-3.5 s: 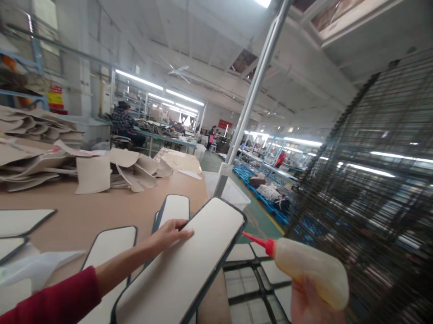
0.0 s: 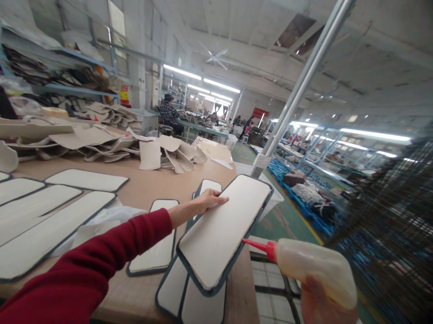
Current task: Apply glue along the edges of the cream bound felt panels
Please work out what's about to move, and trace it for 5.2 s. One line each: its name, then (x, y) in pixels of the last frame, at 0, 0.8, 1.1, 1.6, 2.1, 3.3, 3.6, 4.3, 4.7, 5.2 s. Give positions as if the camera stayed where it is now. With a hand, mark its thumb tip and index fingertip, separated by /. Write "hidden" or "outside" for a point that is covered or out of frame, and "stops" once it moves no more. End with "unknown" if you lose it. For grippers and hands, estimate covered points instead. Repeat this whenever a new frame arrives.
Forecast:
cream felt panel with dark binding: (225, 228) (221, 222) (222, 222) (224, 234) (237, 235) outside outside outside outside outside
glue bottle with red nozzle: (311, 266) (308, 266) (306, 266) (294, 236) hidden hidden hidden hidden hidden hidden
left hand: (233, 202)/(227, 203) (229, 197)/(222, 199) (229, 197)/(222, 199) (233, 204)/(232, 206) (243, 215)/(248, 213) outside outside outside outside outside

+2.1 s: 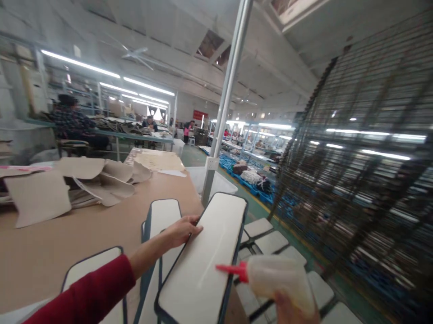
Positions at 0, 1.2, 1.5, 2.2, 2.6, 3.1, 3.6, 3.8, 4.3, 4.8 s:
cream felt panel with dark binding: (206, 259) outside outside outside (332, 318) outside outside outside outside outside
left hand: (207, 234)/(212, 226) outside outside (328, 290)/(334, 281) (328, 284)/(342, 279) (334, 290)/(350, 288) (329, 287)/(339, 280) (330, 293)/(345, 288) (330, 294)/(348, 289) (343, 303)/(360, 294)

